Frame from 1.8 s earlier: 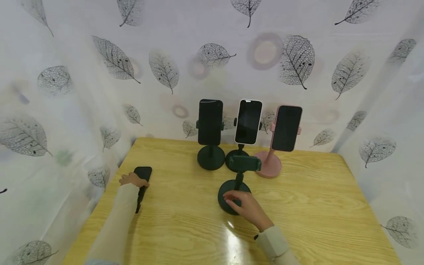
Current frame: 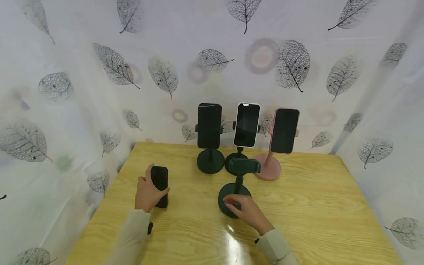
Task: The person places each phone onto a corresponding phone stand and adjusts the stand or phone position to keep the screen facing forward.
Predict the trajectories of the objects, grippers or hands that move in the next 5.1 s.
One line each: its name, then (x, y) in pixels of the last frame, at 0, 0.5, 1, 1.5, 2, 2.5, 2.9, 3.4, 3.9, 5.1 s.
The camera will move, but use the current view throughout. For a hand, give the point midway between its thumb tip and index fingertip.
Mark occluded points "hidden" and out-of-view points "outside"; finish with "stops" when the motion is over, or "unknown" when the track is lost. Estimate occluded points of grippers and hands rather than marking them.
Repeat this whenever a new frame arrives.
black smartphone: (159, 187) (186, 188) (207, 190) (216, 191) (216, 189) (214, 187) (214, 185) (212, 183) (211, 178) (224, 173)
left hand: (161, 176) (188, 181) (208, 184) (215, 184) (218, 184) (216, 177) (216, 177) (216, 174) (215, 171) (229, 166)
right hand: (224, 204) (221, 204) (217, 202) (213, 203) (216, 204) (216, 204) (220, 206) (215, 202) (218, 203) (243, 180)

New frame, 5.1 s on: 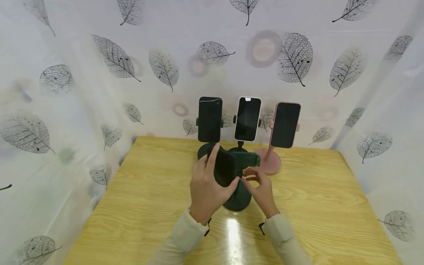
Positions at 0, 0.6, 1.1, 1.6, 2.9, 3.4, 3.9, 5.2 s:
black smartphone: (223, 169) (237, 161) (241, 158) (242, 156) (239, 159) stops
dark green phone stand: (239, 183) (237, 186) (235, 193) stops
left hand: (228, 163) (242, 150) (247, 143) (247, 142) (245, 142) stops
right hand: (243, 175) (240, 176) (240, 174) (237, 172) (239, 172) (247, 162) (245, 160) (250, 162)

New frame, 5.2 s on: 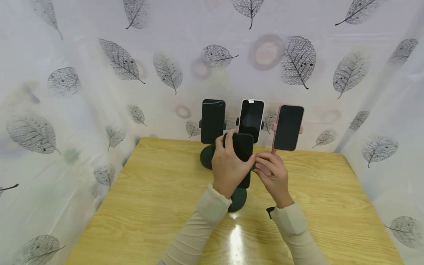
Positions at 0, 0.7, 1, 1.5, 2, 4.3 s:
black smartphone: (239, 160) (238, 160) (237, 160) (238, 159) (238, 159) (328, 158)
dark green phone stand: (235, 192) (232, 191) (231, 191) (232, 190) (231, 190) (303, 183)
left hand: (245, 141) (240, 142) (225, 150) (236, 178) (236, 176) (222, 200)
right hand: (253, 164) (253, 164) (253, 164) (254, 163) (254, 163) (308, 176)

